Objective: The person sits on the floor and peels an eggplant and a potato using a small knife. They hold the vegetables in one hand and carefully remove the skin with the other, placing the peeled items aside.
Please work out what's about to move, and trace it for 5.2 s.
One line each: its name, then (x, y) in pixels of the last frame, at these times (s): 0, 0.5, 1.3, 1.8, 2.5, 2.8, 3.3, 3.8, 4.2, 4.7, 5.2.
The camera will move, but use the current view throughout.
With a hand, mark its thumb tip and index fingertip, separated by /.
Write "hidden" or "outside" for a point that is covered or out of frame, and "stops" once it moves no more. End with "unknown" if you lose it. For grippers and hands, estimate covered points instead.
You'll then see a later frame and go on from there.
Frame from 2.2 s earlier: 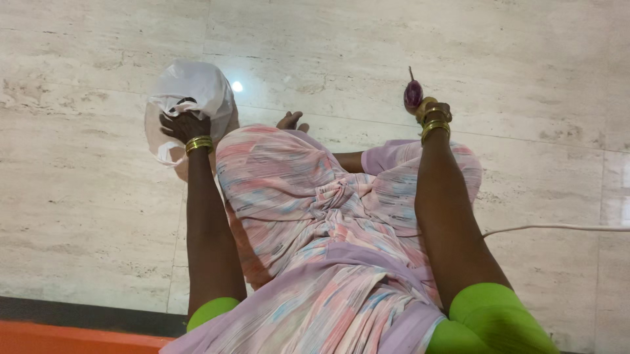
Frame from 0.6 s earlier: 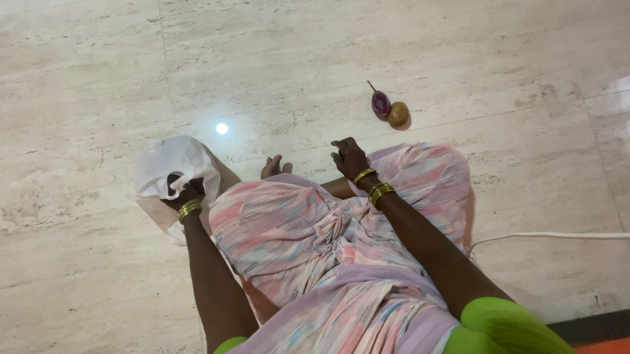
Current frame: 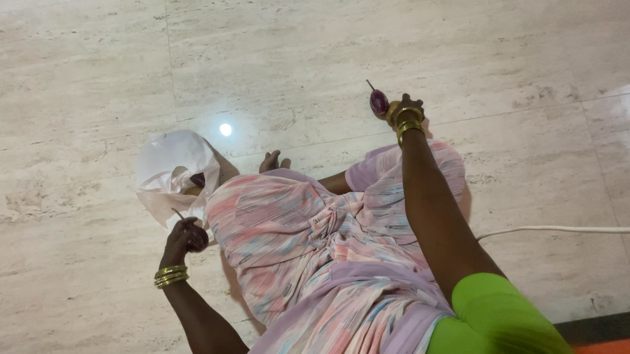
striped purple eggplant with long stem: (196, 238) (205, 244) (306, 167) (304, 165) (313, 171) (308, 164) (316, 169) (310, 165) (310, 167) (310, 169) (303, 161)
brown potato: (396, 112) (405, 89) (322, 104) stops
small dark blue cloth: hidden hidden (352, 110) (337, 148) (323, 163) (319, 174) (323, 163) (324, 166) (324, 168) (321, 170) (317, 172)
left hand: (192, 229)/(196, 217) (194, 250)/(191, 216) (303, 163)/(301, 146) (294, 159)/(306, 151) (305, 162)/(311, 154) (299, 154)/(305, 148) (306, 158)/(311, 155) (303, 156)/(307, 155) (300, 156)/(309, 152) (302, 155)/(310, 151) (292, 150)/(303, 150)
right hand: (390, 123)/(405, 102) (393, 99)/(417, 81) (343, 111)/(356, 93) (335, 152)/(336, 142) (320, 166)/(320, 156) (317, 177)/(312, 167) (320, 164)/(317, 155) (316, 178)/(312, 171) (319, 168)/(317, 160) (312, 170)/(307, 162) (312, 173)/(311, 165)

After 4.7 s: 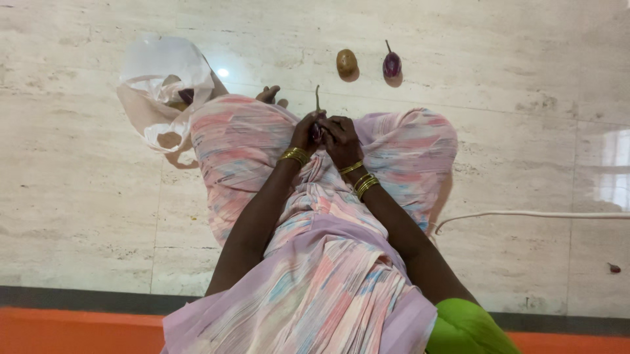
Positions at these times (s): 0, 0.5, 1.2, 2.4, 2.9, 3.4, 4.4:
striped purple eggplant with long stem: (318, 130) (313, 120) (309, 119) (316, 123) (318, 126) (341, 117) (340, 119)
small dark blue cloth: (335, 133) (331, 134) (325, 134) (336, 124) (332, 125) (353, 118) (352, 121)
left hand: (314, 113)/(323, 111) (305, 105)/(317, 108) (303, 101)/(310, 107) (308, 109)/(316, 109) (311, 112)/(320, 112) (312, 100)/(309, 93) (299, 126)/(283, 109)
right hand: (325, 130)/(323, 121) (325, 133)/(326, 125) (322, 134)/(322, 124) (334, 122)/(335, 112) (331, 127)/(329, 115) (334, 123)/(348, 105) (330, 127)/(347, 108)

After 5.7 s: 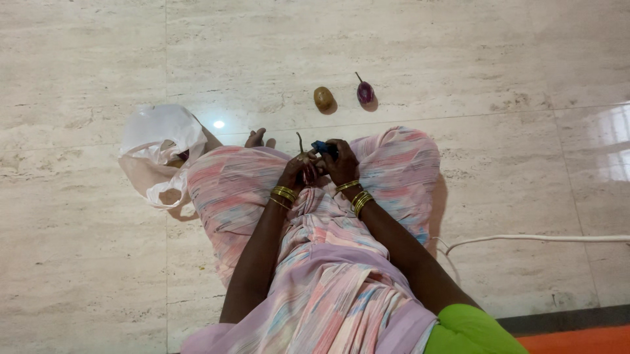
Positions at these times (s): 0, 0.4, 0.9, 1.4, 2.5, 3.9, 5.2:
small dark blue cloth: (325, 148) (315, 157) (313, 158) (311, 165) (309, 166) (311, 165) (319, 156)
left hand: (304, 157)/(313, 155) (299, 150)/(303, 154) (294, 147)/(305, 150) (295, 148)/(305, 148) (293, 150)/(301, 148) stops
right hand: (324, 154)/(328, 142) (315, 163)/(316, 155) (312, 160)/(310, 150) (313, 166)/(307, 154) (311, 166)/(306, 157) (311, 168)/(308, 158) (314, 158)/(313, 149)

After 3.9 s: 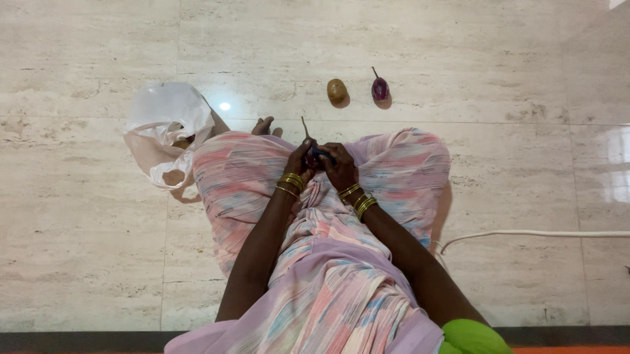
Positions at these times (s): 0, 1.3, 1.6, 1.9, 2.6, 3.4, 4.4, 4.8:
striped purple eggplant with long stem: (312, 155) (315, 152) (309, 145) (317, 150) (315, 149) (313, 149) (310, 140) (313, 145)
small dark blue cloth: (323, 154) (331, 145) (317, 158) (325, 145) (323, 142) (322, 143) (327, 144) (322, 139)
left hand: (307, 139)/(311, 140) (306, 140)/(315, 139) (299, 136)/(306, 137) (308, 141)/(315, 137) (308, 138)/(314, 136) (305, 135)/(313, 133) (299, 132)/(304, 123) (305, 130)/(307, 129)
right hand: (322, 157)/(320, 147) (326, 147)/(326, 138) (319, 162)/(315, 152) (324, 148)/(322, 139) (323, 144)/(321, 135) (324, 146)/(321, 136) (325, 145)/(326, 135) (324, 141)/(323, 131)

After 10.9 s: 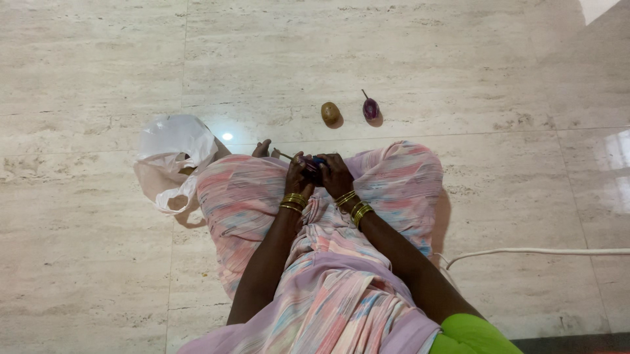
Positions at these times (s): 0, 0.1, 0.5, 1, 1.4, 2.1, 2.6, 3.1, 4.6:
striped purple eggplant with long stem: (310, 169) (309, 171) (308, 178) (307, 181) (312, 185) (311, 185) (307, 184) (303, 181) (312, 175)
small dark blue cloth: (319, 162) (324, 163) (332, 158) (323, 167) (329, 166) (327, 167) (324, 171) (326, 165) (322, 172)
left hand: (302, 163)/(301, 153) (298, 161)/(300, 155) (301, 162)/(309, 161) (300, 164)/(312, 159) (307, 166)/(320, 162) (311, 168)/(320, 170) (306, 166)/(316, 169) (297, 162)/(309, 166) (304, 162)/(312, 160)

